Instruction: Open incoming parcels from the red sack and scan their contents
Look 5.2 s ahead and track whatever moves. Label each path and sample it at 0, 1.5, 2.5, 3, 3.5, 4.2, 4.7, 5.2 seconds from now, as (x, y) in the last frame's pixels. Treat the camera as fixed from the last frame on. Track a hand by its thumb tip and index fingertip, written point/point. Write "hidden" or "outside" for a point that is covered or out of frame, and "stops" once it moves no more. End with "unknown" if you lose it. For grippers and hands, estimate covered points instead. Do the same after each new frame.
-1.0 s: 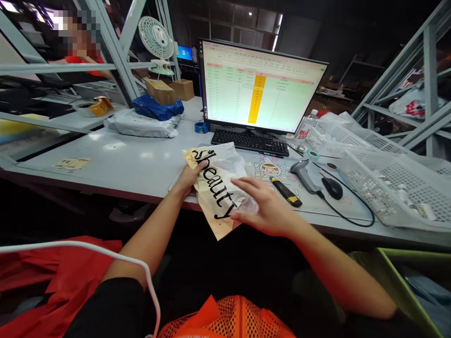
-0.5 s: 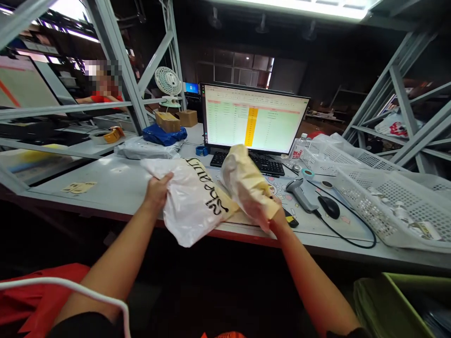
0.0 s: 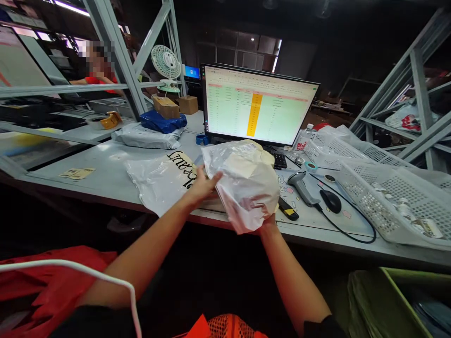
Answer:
white and cream Sbeauty bag: (243, 183) (219, 218) (217, 209) (217, 208) (214, 211) (188, 218) stops
white and cream Sbeauty bag: (163, 178) (163, 178) (163, 178) (163, 178) (163, 178) (163, 178) (145, 178) (264, 178)
grey barcode scanner: (303, 188) (303, 188) (298, 183) (296, 179) (276, 185) (294, 181) stops
black and yellow utility knife: (287, 208) (269, 194) (282, 205) stops
left hand: (220, 170)/(207, 163) (245, 206)/(250, 198) (251, 228)/(256, 212) (251, 228)/(257, 212) (251, 229)/(257, 212) (204, 199)/(200, 188) (134, 178)/(132, 178) (200, 186)/(223, 186)
right hand: (271, 192)/(242, 192) (264, 195)/(262, 195) (280, 191)/(286, 185) (290, 188)/(298, 184) (279, 200)/(277, 199) (292, 189)/(298, 186) (292, 188)/(299, 187) unknown

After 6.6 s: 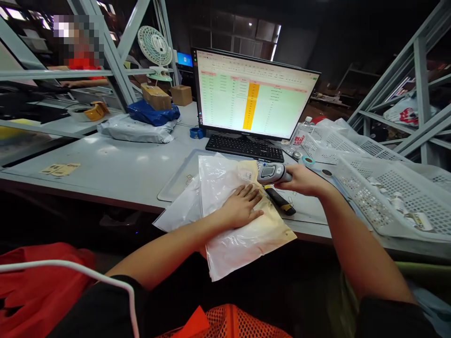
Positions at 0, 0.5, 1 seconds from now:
white and cream Sbeauty bag: (182, 208) (182, 208) (210, 233)
white and cream Sbeauty bag: (238, 216) (237, 219) (221, 214)
grey barcode scanner: (273, 174) (291, 167) (297, 175)
left hand: (263, 212)/(262, 196) (222, 191)/(201, 167) (200, 186)/(184, 171)
right hand: (277, 186)/(274, 179) (286, 176)/(292, 170) (268, 160)/(270, 153)

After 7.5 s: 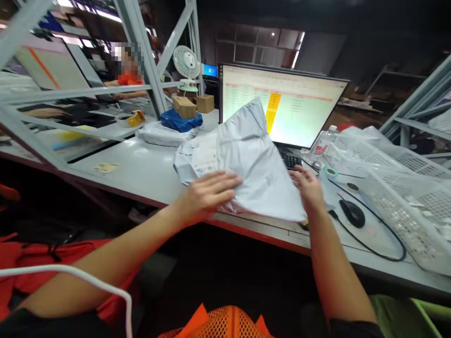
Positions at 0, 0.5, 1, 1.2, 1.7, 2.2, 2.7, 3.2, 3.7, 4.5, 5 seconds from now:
grey barcode scanner: (328, 192) (328, 192) (328, 192) (328, 192) (328, 192) (328, 192) (311, 183) (298, 188) (295, 182) (323, 195) (323, 195)
grey plastic mailer parcel: (240, 167) (230, 184) (224, 187) (221, 189) (223, 185) (219, 203) stops
left hand: (223, 200)/(230, 202) (250, 192)/(244, 173) (255, 214)/(257, 201) (223, 197)/(221, 187) (216, 237)/(216, 241) (248, 214)/(246, 194) (243, 220)/(239, 187) (241, 227)/(237, 187) (240, 223)/(236, 187) (235, 206)/(231, 180) (236, 207)/(231, 180)
right hand: (292, 171)/(291, 165) (264, 173)/(263, 167) (235, 181)/(232, 170) (233, 197)/(234, 183) (251, 192)/(247, 183) (245, 223)/(248, 196) (305, 188)/(318, 184) (299, 203)/(303, 203) (296, 192)/(301, 194) (289, 172)/(290, 161) (279, 164)/(281, 158)

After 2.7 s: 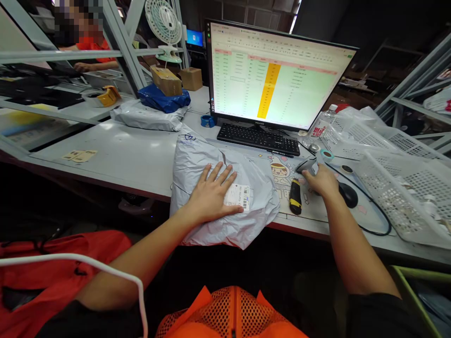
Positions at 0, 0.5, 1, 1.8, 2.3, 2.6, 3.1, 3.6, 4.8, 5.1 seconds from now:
grey barcode scanner: (309, 167) (300, 174) (295, 167) (320, 179) stops
black and yellow utility knife: (295, 196) (295, 196) (295, 196) (295, 196) (295, 196) (295, 196) (301, 195) (314, 207) (305, 194) (285, 181)
grey plastic mailer parcel: (222, 192) (221, 193) (218, 196) (217, 193) (219, 192) (219, 194) (215, 188) (200, 114) (224, 158) (209, 183)
left hand: (242, 207)/(236, 173) (240, 214)/(233, 174) (238, 210)/(233, 174) (233, 193)/(226, 166) (233, 195)/(226, 166) (231, 193)/(226, 166) (225, 230)/(247, 203) (156, 142)/(165, 147) (193, 159)/(196, 157) (184, 191)/(169, 201)
right hand: (303, 172)/(315, 167) (300, 189)/(303, 188) (295, 177)/(300, 179) (287, 156)/(288, 145) (276, 148)/(278, 141) (266, 151)/(270, 146) (292, 195)/(297, 184) (307, 194)/(310, 181) (304, 198)/(300, 185) (280, 185)/(274, 174)

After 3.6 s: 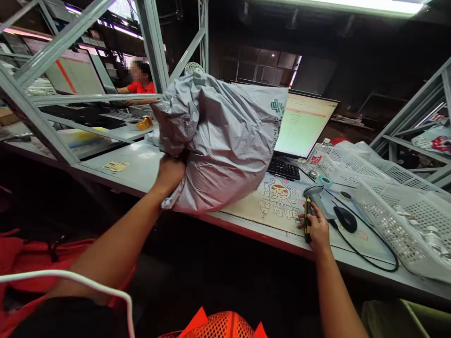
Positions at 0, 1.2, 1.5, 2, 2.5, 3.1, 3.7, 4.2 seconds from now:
black and yellow utility knife: (308, 220) (304, 212) (285, 198) (305, 219) stops
grey plastic mailer parcel: (218, 141) (232, 176) (218, 197) (207, 201) (206, 203) (204, 202) (201, 202) (213, 194)
left hand: (184, 159)/(189, 163) (207, 174)/(209, 173) (196, 201)/(182, 209) (220, 193)/(221, 175) (222, 193)/(216, 179) (213, 181)/(213, 179) (212, 179)/(213, 173) (206, 151)/(208, 145)
right hand: (305, 213)/(309, 202) (303, 218)/(299, 205) (280, 201)/(275, 192) (220, 216)/(217, 204) (220, 218)/(217, 209) (220, 211)/(217, 204) (217, 194)/(221, 200) (225, 222)/(234, 232)

